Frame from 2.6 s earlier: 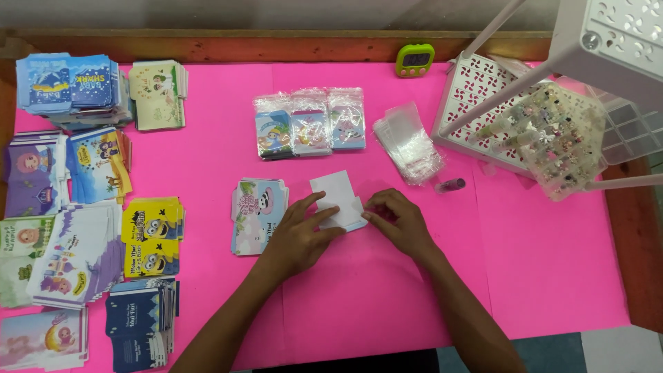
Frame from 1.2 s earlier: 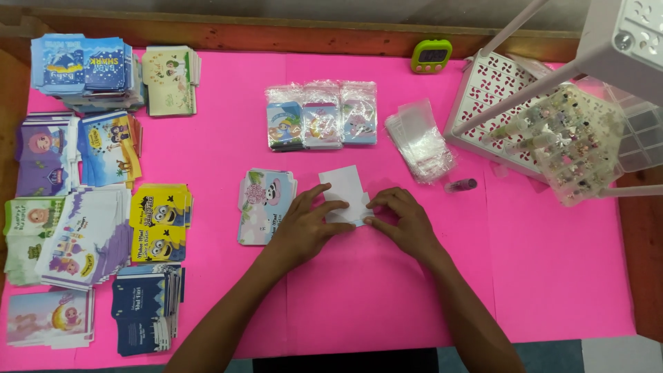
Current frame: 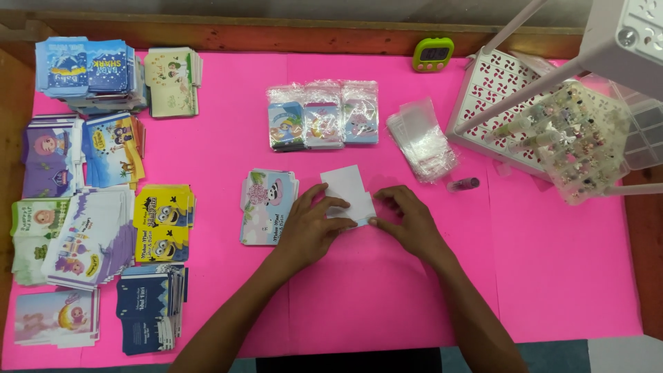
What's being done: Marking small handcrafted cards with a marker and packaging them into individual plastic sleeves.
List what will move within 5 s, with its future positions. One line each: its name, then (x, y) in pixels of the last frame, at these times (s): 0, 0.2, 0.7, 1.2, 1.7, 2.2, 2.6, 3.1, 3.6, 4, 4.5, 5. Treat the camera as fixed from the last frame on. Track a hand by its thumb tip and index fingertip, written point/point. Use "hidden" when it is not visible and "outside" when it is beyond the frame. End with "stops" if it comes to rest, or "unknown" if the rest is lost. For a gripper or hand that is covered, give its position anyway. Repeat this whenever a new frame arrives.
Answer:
pastel printed card envelope with white inside: (348, 196) (347, 197) (344, 199) (343, 198) (345, 198) (345, 199) (346, 198) (347, 198) (338, 218) (338, 218) (343, 231) (341, 233)
left hand: (344, 227)/(351, 225) (336, 229)/(350, 226) (334, 231)/(349, 226) (329, 229)/(343, 216) (331, 232)/(345, 228) (336, 226)/(345, 218) (336, 225)/(347, 215) (336, 229)/(349, 223) (362, 243)/(363, 225) (364, 244)/(366, 225) (352, 222)/(344, 198) (349, 221)/(348, 207)
right hand: (371, 223)/(377, 197) (374, 222)/(377, 200) (354, 234)/(360, 249) (340, 236)/(348, 253) (369, 228)/(375, 247) (346, 233)/(352, 252) (356, 228)/(365, 246) (380, 223)/(388, 239) (369, 221)/(375, 203) (375, 206)/(380, 198) (367, 221)/(364, 194) (364, 225)/(361, 204)

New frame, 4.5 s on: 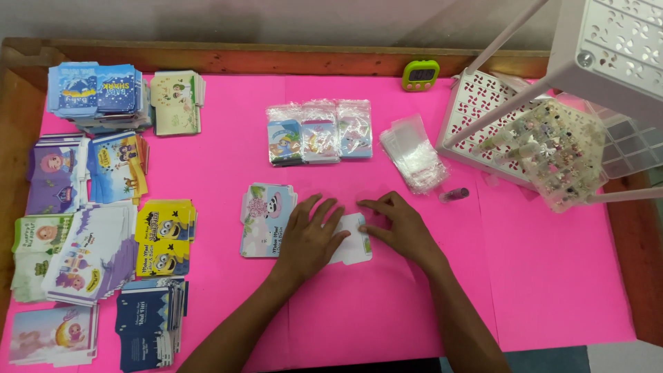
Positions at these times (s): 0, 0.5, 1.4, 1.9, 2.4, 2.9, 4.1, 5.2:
left hand: (350, 231)/(342, 207) (346, 230)/(346, 216) (340, 233)/(346, 227) (340, 237)/(345, 228) (350, 244)/(344, 230) (350, 245)/(342, 228) (347, 232)/(344, 219) (345, 229)/(343, 231)
right hand: (364, 229)/(361, 204) (361, 233)/(358, 213) (374, 228)/(364, 224) (378, 226)/(371, 228) (343, 215)/(353, 225) (343, 224)/(352, 228) (362, 234)/(362, 223) (357, 215)/(355, 218)

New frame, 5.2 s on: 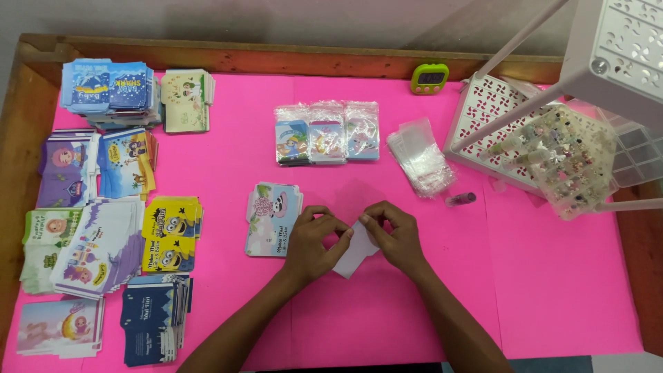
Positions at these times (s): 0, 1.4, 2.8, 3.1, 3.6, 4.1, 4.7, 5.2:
pastel printed card envelope with white inside: (350, 247) (355, 254) (324, 239) (334, 245) (338, 225) (342, 210) (355, 218) (356, 218)
left hand: (351, 231)/(349, 233) (355, 236)/(345, 242) (316, 207)/(311, 213) (327, 210)/(326, 213) (324, 211)/(327, 211) (326, 216)/(326, 199) (342, 236)/(346, 213) (337, 225)/(338, 218)
right hand: (363, 217)/(361, 220) (364, 220)/(362, 225) (379, 219)/(377, 224) (357, 222)/(355, 218) (374, 211)/(369, 200) (354, 230)/(355, 224) (361, 219)/(372, 208) (358, 224)/(379, 188)

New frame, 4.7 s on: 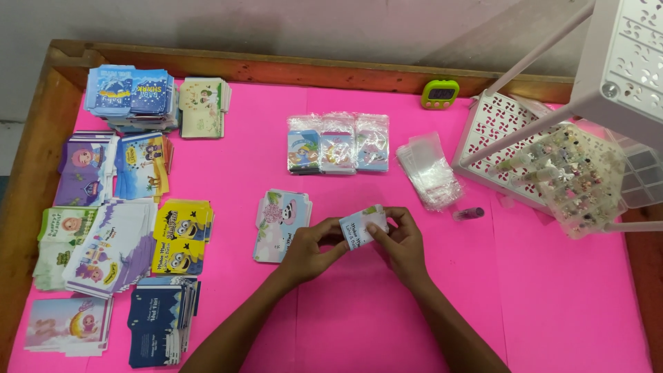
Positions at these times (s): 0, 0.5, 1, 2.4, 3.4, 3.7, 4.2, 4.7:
pastel printed card envelope with white inside: (364, 226) (364, 226) (364, 220) (353, 212) (356, 219) (359, 222) (361, 226) (363, 228)
left hand: (350, 243)/(354, 221) (346, 232)/(346, 225) (348, 234)/(350, 232) (343, 227)/(342, 225) (340, 229)/(342, 227) (343, 233)/(344, 233) (342, 237)/(346, 236) (342, 239)/(346, 237)
right hand: (369, 227)/(380, 217) (366, 231)/(388, 198) (365, 231)/(381, 203) (364, 234)/(377, 203) (363, 241)/(371, 210) (365, 238)/(376, 207) (366, 235)/(376, 204) (371, 227)/(376, 208)

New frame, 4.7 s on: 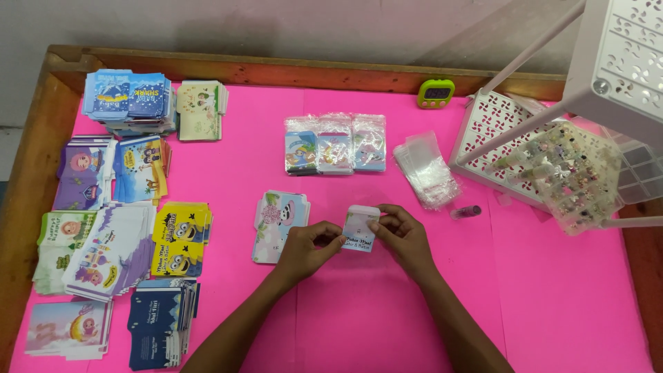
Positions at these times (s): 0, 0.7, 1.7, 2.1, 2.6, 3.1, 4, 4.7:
pastel printed card envelope with white inside: (360, 228) (361, 230) (354, 218) (353, 220) (354, 222) (357, 224) (346, 223) (344, 221)
left hand: (340, 239)/(344, 237) (344, 239)/(346, 237) (338, 231)/(338, 229) (336, 231)/(337, 227) (336, 232)/(338, 231) (342, 237)/(342, 235) (334, 222)/(333, 222) (332, 222)/(331, 221)
right hand: (369, 227)/(374, 208) (371, 222)/(375, 221) (355, 234)/(358, 229) (360, 237)/(362, 233) (358, 240)/(367, 238) (372, 221)/(364, 218) (347, 238)/(346, 230) (360, 229)/(356, 232)

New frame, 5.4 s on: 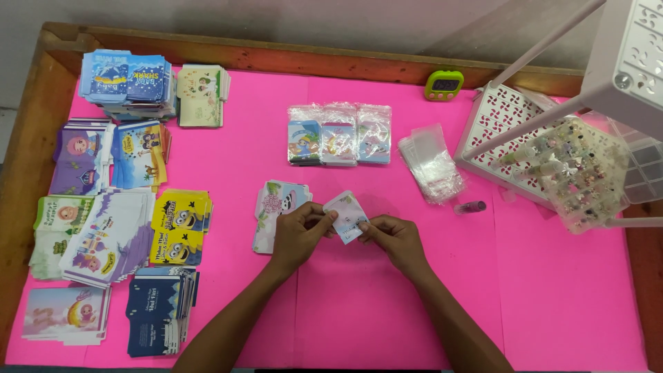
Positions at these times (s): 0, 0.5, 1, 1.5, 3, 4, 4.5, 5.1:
pastel printed card envelope with white inside: (347, 217) (358, 230) (362, 236) (363, 237) (346, 252) (354, 244) (349, 243) (349, 248)
left hand: (335, 215)/(333, 218) (346, 227)/(345, 228) (349, 233)/(347, 234) (349, 234)/(347, 236) (342, 225)/(340, 228) (350, 232)/(351, 221) (346, 228)/(347, 227) (347, 231)/(348, 227)
right hand: (362, 227)/(359, 229) (365, 223)/(362, 220) (364, 223)/(364, 220) (369, 220)/(363, 221) (355, 238)/(351, 245) (350, 234)/(348, 230) stops

